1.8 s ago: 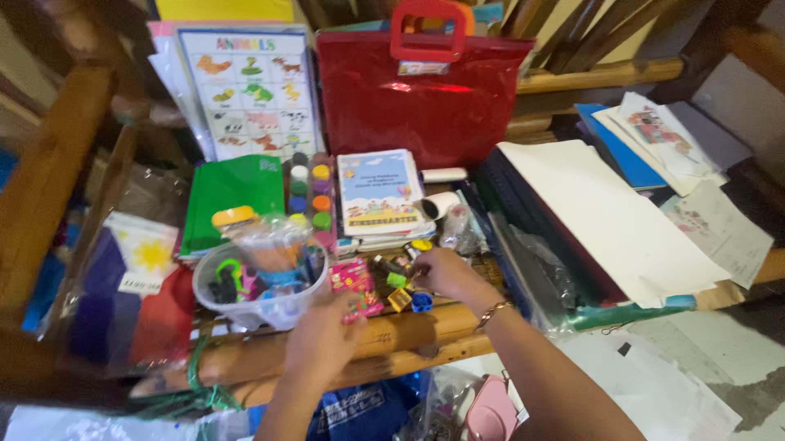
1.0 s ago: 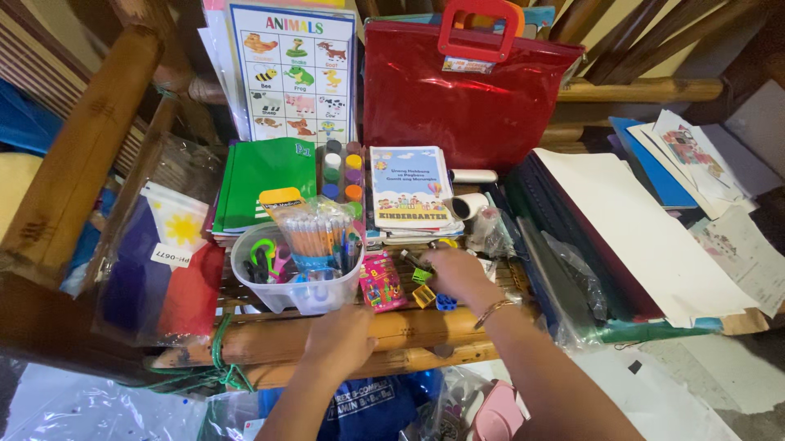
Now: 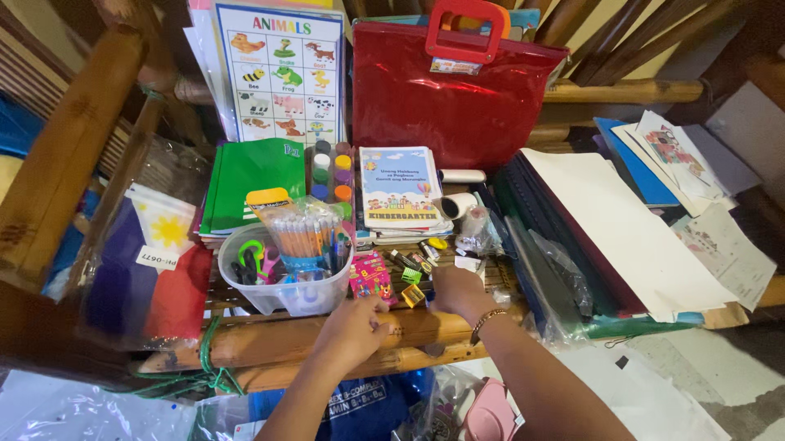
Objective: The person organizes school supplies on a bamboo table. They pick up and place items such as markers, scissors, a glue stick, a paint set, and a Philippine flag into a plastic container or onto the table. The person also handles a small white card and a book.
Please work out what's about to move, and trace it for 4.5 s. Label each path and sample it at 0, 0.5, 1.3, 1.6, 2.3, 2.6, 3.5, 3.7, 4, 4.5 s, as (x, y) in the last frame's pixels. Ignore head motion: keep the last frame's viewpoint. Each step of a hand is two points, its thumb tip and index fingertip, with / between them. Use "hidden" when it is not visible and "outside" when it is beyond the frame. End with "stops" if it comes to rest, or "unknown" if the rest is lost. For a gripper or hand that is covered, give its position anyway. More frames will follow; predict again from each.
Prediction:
blue pencil sharpener: hidden hidden (374, 312) (372, 318) (366, 327) (363, 332) hidden hidden hidden hidden
green pencil sharpener: (411, 276) (411, 276) (405, 268) (374, 301) (367, 315) (363, 324) hidden hidden hidden hidden
yellow pencil sharpener: (412, 295) (412, 295) (412, 295) (412, 295) (363, 303) (368, 311) hidden hidden hidden hidden
green-handled scissors: (250, 256) (250, 256) (250, 256) (250, 256) (250, 256) (250, 256) (245, 247) (252, 241) (280, 267) (269, 264)
left hand: (391, 328)/(385, 311) (397, 307)/(388, 270) (369, 282)/(385, 287) (371, 278)/(382, 282) (345, 281)/(370, 291) (365, 284)/(369, 288) (243, 231)/(226, 220) (262, 238)/(240, 217) (264, 249)/(244, 217) (268, 269)/(244, 222)
right hand: (436, 309)/(442, 284) (425, 308)/(435, 284) (412, 265)/(413, 260) (395, 270)/(394, 268) (367, 319)/(374, 296) (379, 303)/(374, 272) (386, 283)/(382, 269) (386, 284)/(383, 271) (382, 286)/(382, 268) (388, 263)/(383, 247)

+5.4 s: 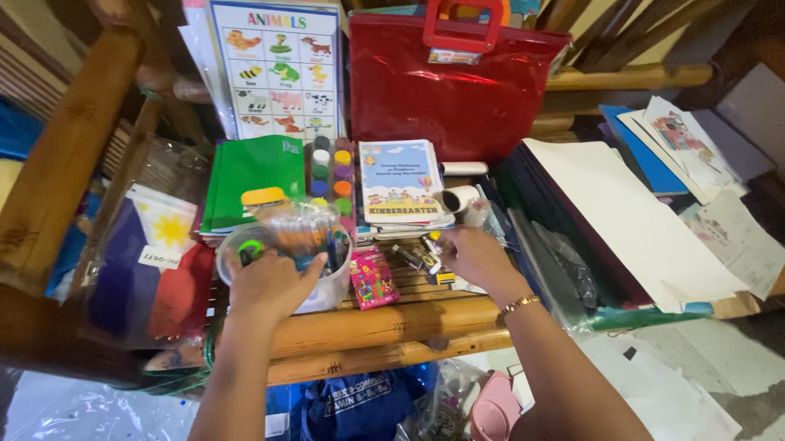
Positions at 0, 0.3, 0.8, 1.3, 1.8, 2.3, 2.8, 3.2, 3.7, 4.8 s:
left hand: (322, 257)/(290, 275) (331, 258)/(293, 289) (331, 253)/(286, 273) (329, 255)/(286, 289) (313, 253)/(296, 255) (263, 257)/(256, 257) (235, 260)/(227, 262) (246, 261)/(229, 253) (338, 261)/(350, 250) (348, 252)/(362, 251)
right hand: (444, 259)/(440, 248) (455, 283)/(449, 271) (459, 288)/(471, 264) (448, 296)/(460, 271) (418, 287)/(433, 274) (344, 292)/(352, 270) (275, 274)/(298, 267) (277, 260)/(281, 255) (342, 293)/(343, 257) (367, 268)/(374, 249)

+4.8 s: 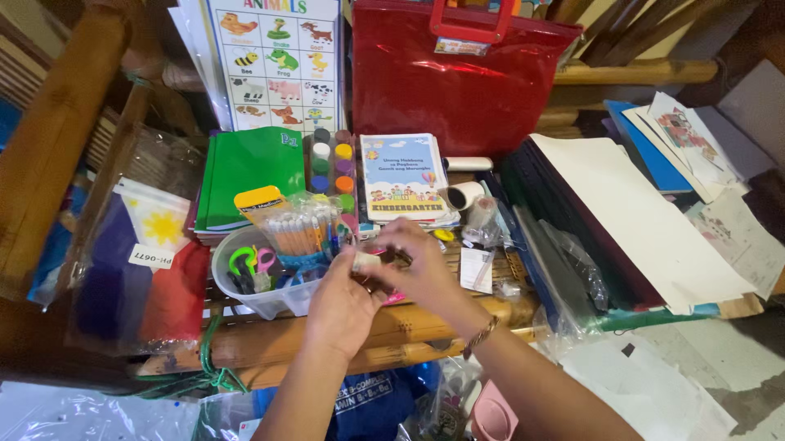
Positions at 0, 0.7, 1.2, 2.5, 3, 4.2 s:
bunch of black-sleeved erasers: hidden (409, 263) (378, 250) (383, 263) (398, 274) (382, 270)
left hand: (350, 251)/(365, 250) (383, 267)/(387, 266) (367, 246)/(365, 214) (385, 254)/(380, 230) (399, 264)/(394, 239) (382, 258)/(380, 237)
right hand: (370, 269)/(377, 248) (414, 273)/(411, 257) (401, 239)/(409, 225) (453, 230)/(454, 226) (438, 260)/(440, 247) (409, 268)/(409, 251)

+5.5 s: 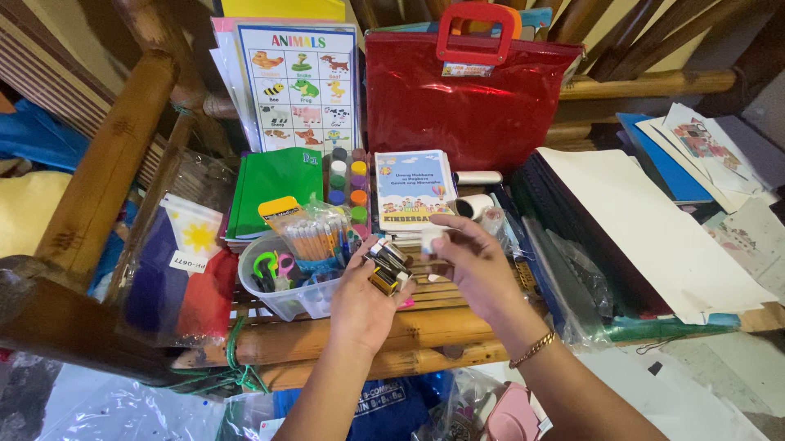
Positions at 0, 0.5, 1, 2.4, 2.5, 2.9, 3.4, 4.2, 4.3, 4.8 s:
bunch of black-sleeved erasers: (388, 266) (384, 269) (307, 265) hidden hidden (284, 273) stops
small white eraser: (437, 277) (437, 277) (438, 265) (410, 249) (409, 251) (344, 266) hidden hidden hidden hidden
left hand: (368, 262)/(375, 238) (374, 262)/(372, 237) (308, 260)/(296, 237) (298, 262)/(280, 247) (294, 263)/(276, 246) (258, 271)/(252, 254) (255, 281)/(240, 257) (300, 301)/(297, 270) (293, 289)/(287, 263) (264, 299)/(265, 289)
right hand: (442, 245)/(437, 225) (455, 250)/(451, 243) (440, 289)/(438, 279) (395, 252)/(395, 247) (391, 254)/(394, 249) (330, 277)/(336, 268) (295, 260)/(281, 243) (475, 258)/(478, 253) (470, 255)/(474, 254) (280, 267)/(279, 256)

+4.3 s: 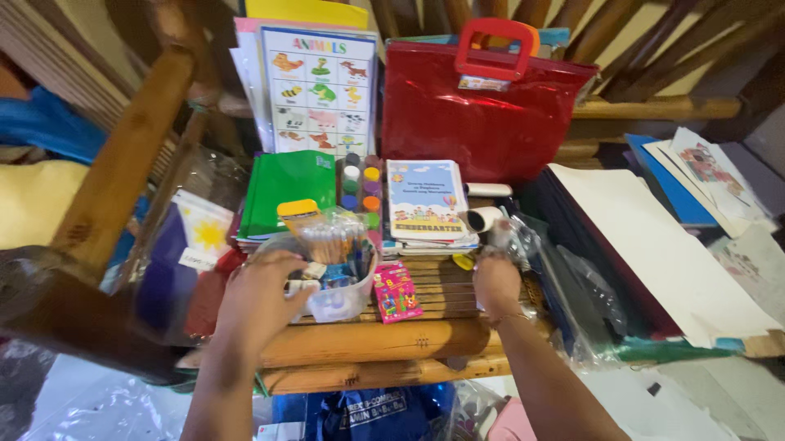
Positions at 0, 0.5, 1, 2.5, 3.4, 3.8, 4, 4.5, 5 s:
plastic-wrapped stack of tape rolls: (504, 236) (504, 236) (504, 236) (507, 226) (454, 289) (443, 307) (437, 316) (464, 301) (425, 314)
left hand: (307, 289)/(303, 263) (278, 298)/(279, 288) (307, 308)/(318, 275) (424, 308)/(417, 294) (439, 300)/(437, 271) (442, 294)/(442, 277) (446, 295)/(443, 281) (472, 306)/(468, 313) (406, 263)/(420, 284)
right hand: (479, 262)/(484, 262) (296, 266)/(296, 255) (453, 269)/(458, 253) (497, 236)/(507, 217) (476, 268)/(474, 255) (467, 260)/(467, 250) (465, 268)/(455, 252) (452, 260)/(461, 251) (480, 236)/(463, 233)

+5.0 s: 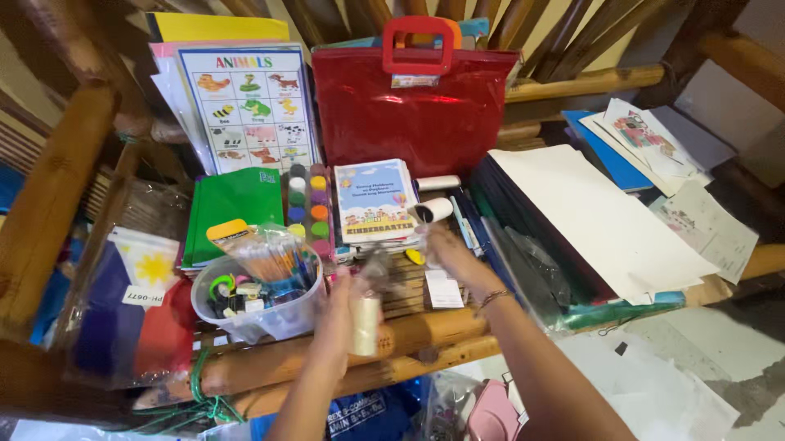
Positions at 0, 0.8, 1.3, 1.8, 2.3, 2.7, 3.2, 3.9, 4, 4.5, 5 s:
pink crayon box: (344, 292) (344, 292) (344, 292) (344, 292) (344, 292) (344, 292) (343, 292) (343, 292) (349, 296) (365, 227) (267, 259)
plastic-wrapped stack of tape rolls: (364, 321) (368, 328) (381, 331) (377, 423) (351, 422) (329, 342) (383, 290) (375, 277) hidden hidden hidden
small clear tape roll: hidden hidden (409, 265) (299, 281) hidden hidden hidden hidden hidden hidden hidden
left hand: (350, 273)/(369, 291) (361, 295)/(365, 275) (378, 298)/(379, 287) (413, 370)/(408, 369) (398, 364)/(386, 362) (329, 303)/(325, 285) (357, 289)/(352, 275) (363, 362)/(357, 359) (360, 374)/(352, 370) (234, 304)/(235, 291) (256, 293)/(244, 282)
right hand: (427, 235)/(413, 234) (467, 285)/(467, 287) (418, 267)/(410, 249) (318, 279)/(309, 265) (299, 312)/(326, 299) (319, 294)/(304, 265) (372, 304)/(373, 280) (340, 311)/(367, 275) (343, 308)/(375, 274) (370, 248)/(376, 218) (287, 270)/(289, 245)

